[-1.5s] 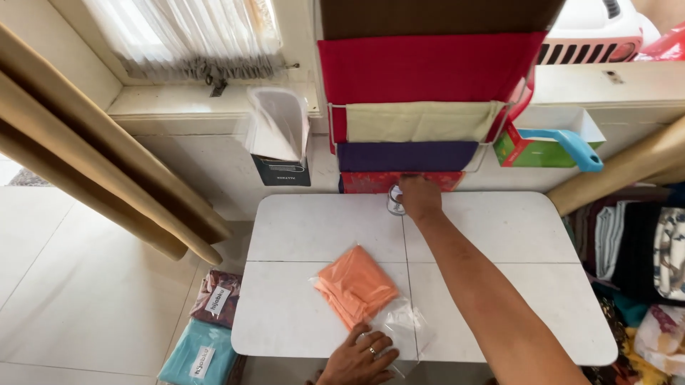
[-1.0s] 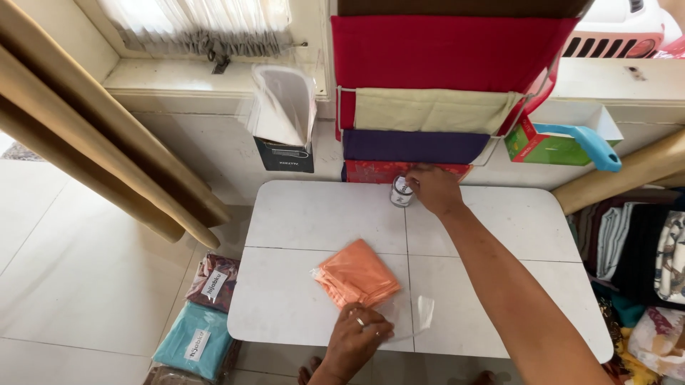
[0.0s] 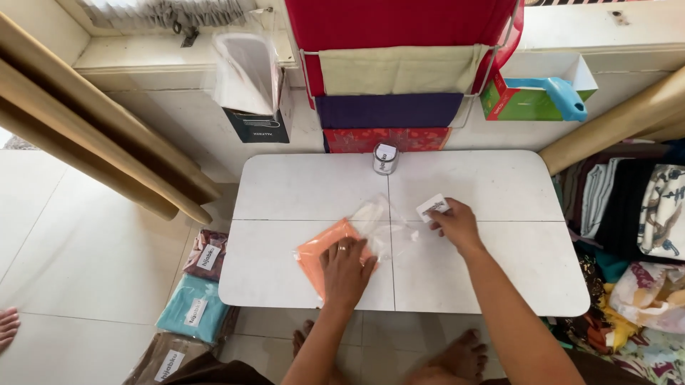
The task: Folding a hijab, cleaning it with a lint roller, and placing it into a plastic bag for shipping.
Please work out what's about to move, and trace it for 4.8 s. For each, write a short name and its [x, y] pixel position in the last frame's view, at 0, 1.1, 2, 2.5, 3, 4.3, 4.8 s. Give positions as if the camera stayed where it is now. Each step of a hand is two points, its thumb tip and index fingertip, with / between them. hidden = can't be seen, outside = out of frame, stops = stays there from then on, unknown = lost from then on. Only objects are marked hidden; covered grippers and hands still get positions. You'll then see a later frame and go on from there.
orange hijab in clear plastic bag: [334, 246] [325, 265] [328, 272] [326, 271] [330, 278] [341, 262] [340, 271]
white hijabku label card: [432, 207] [404, 243] [395, 259] [369, 266] [374, 263] [341, 271] [339, 283]
left hand: [374, 258]/[364, 245] [384, 268]/[384, 268] [391, 281]/[390, 279] [397, 288]/[397, 284] [410, 297]/[410, 294] [323, 262]/[313, 251] [319, 278]/[312, 266]
right hand: [429, 212]/[434, 204] [404, 242]/[402, 244] [394, 265]/[399, 275] [376, 271]/[382, 274] [387, 255]/[381, 253] [370, 257]/[354, 264] [369, 248]/[346, 273]

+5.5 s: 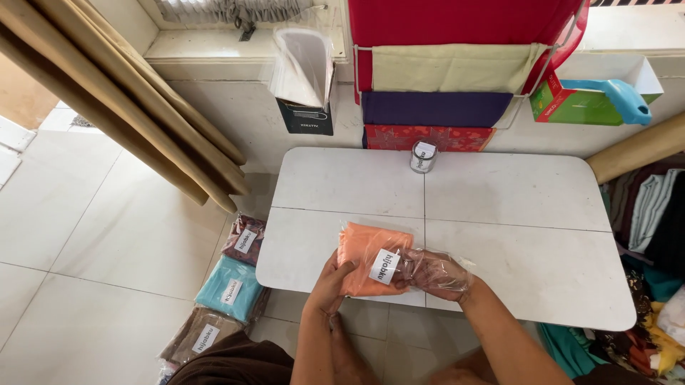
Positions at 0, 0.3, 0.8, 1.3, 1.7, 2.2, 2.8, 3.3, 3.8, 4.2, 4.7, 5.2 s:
orange hijab in clear plastic bag: [376, 259] [380, 260] [397, 234] [398, 233] [402, 240] [404, 235] [399, 237] [381, 237] [376, 238] [390, 229] [396, 229] [396, 231]
white hijabku label card: [384, 266] [380, 266] [391, 233] [393, 232] [401, 241] [414, 231] [397, 242] [387, 243] [376, 246] [392, 235] [396, 235] [389, 229]
left hand: [360, 263]/[359, 243] [367, 259]/[370, 247] [385, 238]/[383, 219] [393, 245]/[385, 219] [383, 226]/[387, 224] [399, 237]/[393, 222] [371, 223]/[389, 217] [354, 229]/[389, 203] [373, 238]/[388, 205] [388, 241]/[382, 207] [392, 238]/[381, 205] [401, 240]/[388, 205]
right hand: [410, 250]/[393, 263] [420, 283]/[388, 258] [430, 217]/[398, 219] [434, 215]/[402, 212] [433, 218]/[407, 217] [436, 221]/[418, 214] [426, 206]/[398, 229] [424, 207]/[398, 225] [415, 201]/[377, 221] [424, 214]/[401, 213] [419, 213]/[407, 212] [421, 206]/[395, 228]

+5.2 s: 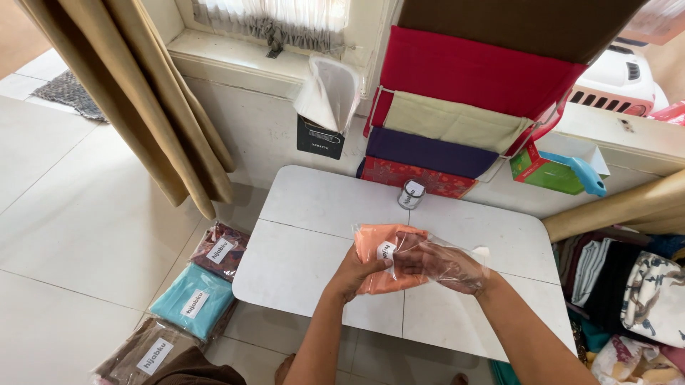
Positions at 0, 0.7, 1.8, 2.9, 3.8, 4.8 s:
orange hijab in clear plastic bag: [391, 258] [395, 261] [359, 240] [407, 273] [404, 255] [395, 268]
white hijabku label card: [386, 255] [389, 254] [341, 237] [394, 284] hidden [385, 282]
left hand: [394, 268]/[382, 234] [404, 274]/[394, 241] [338, 241]/[340, 226] [392, 259]/[391, 248] [380, 244]/[373, 238] [379, 259]/[376, 241]
right hand: [420, 238]/[391, 255] [416, 256]/[393, 255] [471, 256]/[444, 230] [425, 260]/[421, 250] [439, 254]/[439, 244] [416, 267]/[414, 254]

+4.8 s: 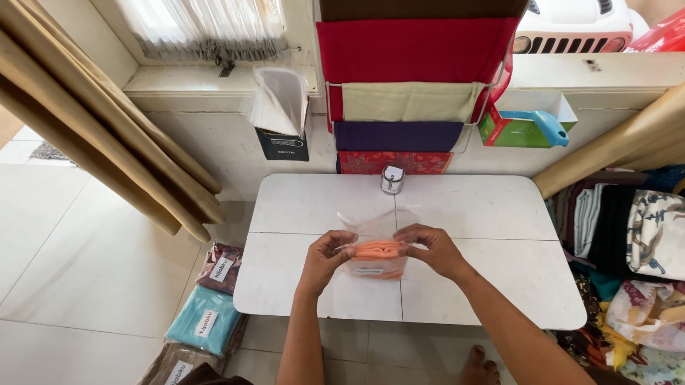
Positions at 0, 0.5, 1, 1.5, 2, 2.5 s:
white hijabku label card: [369, 271] [371, 275] [374, 278] [377, 267] [384, 262] [378, 260]
left hand: [357, 250]/[353, 233] [353, 238]/[354, 241] [347, 242]/[342, 226] [373, 263]/[354, 243] [376, 248]/[369, 224] [369, 244]/[333, 227]
right hand: [398, 251]/[395, 238] [404, 238]/[399, 240] [404, 241]/[396, 232] [402, 254]/[399, 237] [390, 245]/[400, 221] [393, 247]/[411, 238]

